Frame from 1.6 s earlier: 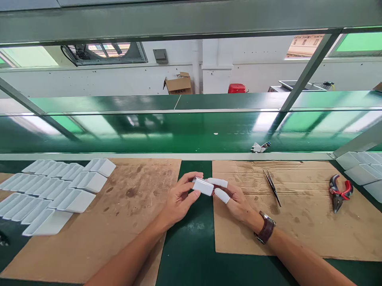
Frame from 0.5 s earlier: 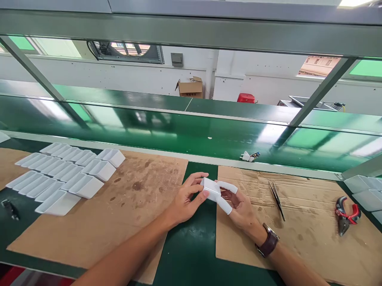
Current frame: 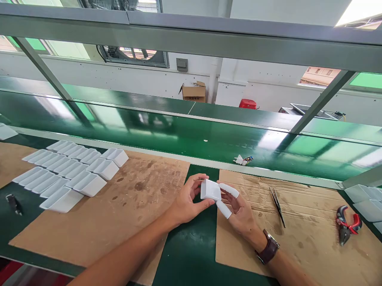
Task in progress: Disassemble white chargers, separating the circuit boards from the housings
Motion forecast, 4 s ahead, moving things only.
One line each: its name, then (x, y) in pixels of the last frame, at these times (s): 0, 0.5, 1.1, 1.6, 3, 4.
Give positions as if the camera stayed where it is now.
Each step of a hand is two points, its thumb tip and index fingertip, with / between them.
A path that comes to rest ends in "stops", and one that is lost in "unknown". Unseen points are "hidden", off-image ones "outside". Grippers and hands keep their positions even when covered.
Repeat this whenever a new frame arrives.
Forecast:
white charger housing: (211, 190) (205, 187) (204, 189) (203, 190) (208, 196) (208, 198)
circuit board with white plug cap: (243, 160) (243, 160) (243, 160) (210, 159) (233, 200) (235, 197)
white charger housing: hidden hidden hidden hidden (194, 176) (183, 167)
left hand: (213, 202)/(206, 178) (208, 198)/(205, 175) (209, 202)/(205, 175) (208, 206)/(206, 177) (214, 215)/(212, 181) (179, 164)/(183, 162)
right hand: (219, 204)/(220, 186) (221, 198)/(218, 187) (220, 191)/(220, 177) (216, 152)/(220, 150) (238, 203)/(239, 185) (237, 205)/(235, 192)

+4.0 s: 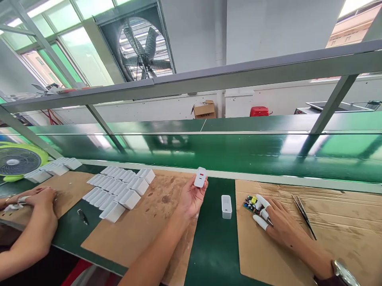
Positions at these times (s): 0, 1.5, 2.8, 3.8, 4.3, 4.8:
white charger housing: (201, 178) (199, 178) (211, 180) (217, 186) (216, 185) (196, 177)
left hand: (197, 176)/(201, 173) (195, 176)/(199, 173) (217, 186)/(208, 175) (221, 196)/(214, 177) (218, 191)/(212, 176) (199, 181)/(193, 169)
right hand: (258, 214)/(255, 200) (259, 216)/(256, 202) (243, 230)/(236, 227) (249, 229)/(237, 222) (250, 230)/(237, 222) (259, 214)/(251, 201)

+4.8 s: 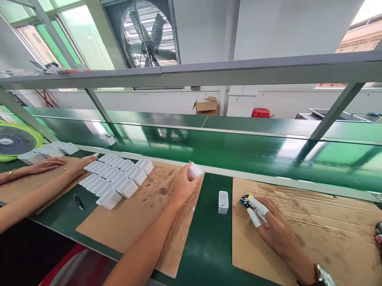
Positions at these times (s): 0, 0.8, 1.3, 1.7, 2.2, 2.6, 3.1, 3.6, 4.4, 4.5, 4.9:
circuit board with white plug cap: (249, 202) (249, 200) (242, 191) (236, 197) (232, 199) stops
left hand: (198, 176)/(193, 164) (227, 213)/(224, 182) (224, 209)/(225, 185) (219, 204)/(223, 182) (220, 202)/(226, 184) (220, 202)/(226, 184) (220, 202)/(227, 185) (221, 202)/(227, 184) stops
right hand: (255, 211)/(249, 198) (254, 210)/(253, 193) (246, 202)/(245, 182) (240, 210)/(238, 193) (240, 212)/(238, 194) (240, 212)/(238, 194) (240, 211)/(239, 194) stops

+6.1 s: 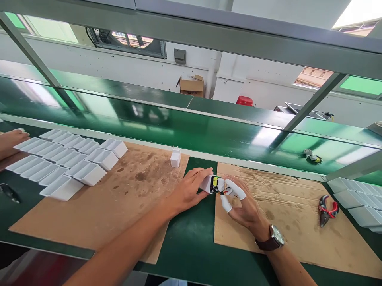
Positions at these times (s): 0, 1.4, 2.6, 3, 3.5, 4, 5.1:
white charger housing: (208, 184) (194, 198) (206, 186) (204, 184) (199, 189) (204, 188) (214, 187)
circuit board with white plug cap: (217, 184) (203, 186) (201, 180) (204, 177) (202, 181) (203, 183) hidden
left hand: (206, 189)/(213, 172) (206, 185)/(209, 169) (201, 171)/(202, 164) (198, 169)/(201, 161) (198, 170)/(202, 162) (201, 171)/(202, 165) (213, 192)/(216, 176)
right hand: (226, 196)/(227, 180) (211, 198)/(203, 193) (210, 193)/(204, 188) (212, 194)/(205, 191) (212, 196)/(206, 196) (210, 197)/(203, 196) (215, 183)/(206, 180)

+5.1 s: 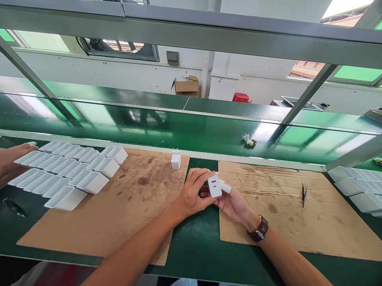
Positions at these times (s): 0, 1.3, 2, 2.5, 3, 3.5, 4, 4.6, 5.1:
white charger housing: (215, 186) (194, 144) (171, 133) (168, 133) stops
white charger housing: (176, 160) (176, 160) (176, 160) (190, 171) (210, 185) (207, 184) stops
left hand: (215, 190)/(217, 175) (184, 148)/(176, 140) (163, 132)/(161, 132) unknown
right hand: (217, 181)/(208, 180) (209, 192)/(205, 184) (206, 195)/(205, 195) (209, 191)/(205, 182) (221, 187)/(216, 179) (223, 184)/(217, 179) (223, 182)/(217, 179) (224, 178)/(217, 179) (223, 178)/(217, 179)

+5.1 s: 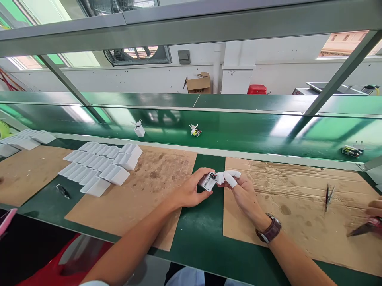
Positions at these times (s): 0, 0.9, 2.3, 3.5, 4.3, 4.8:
white charger housing: (208, 182) (204, 188) (200, 182) (200, 176) (204, 183) (194, 187)
circuit board with white plug cap: (218, 178) (216, 185) (212, 183) (220, 175) (223, 179) (222, 181)
left hand: (210, 192)/(215, 173) (200, 197)/(216, 183) (201, 190)/(209, 176) (206, 187)/(205, 168) (212, 197)/(210, 173) (217, 205)/(205, 172)
right hand: (225, 174)/(221, 175) (219, 189)/(214, 183) (217, 192)/(214, 172) (222, 181)/(227, 165) (226, 185)/(226, 161) (226, 188)/(224, 166)

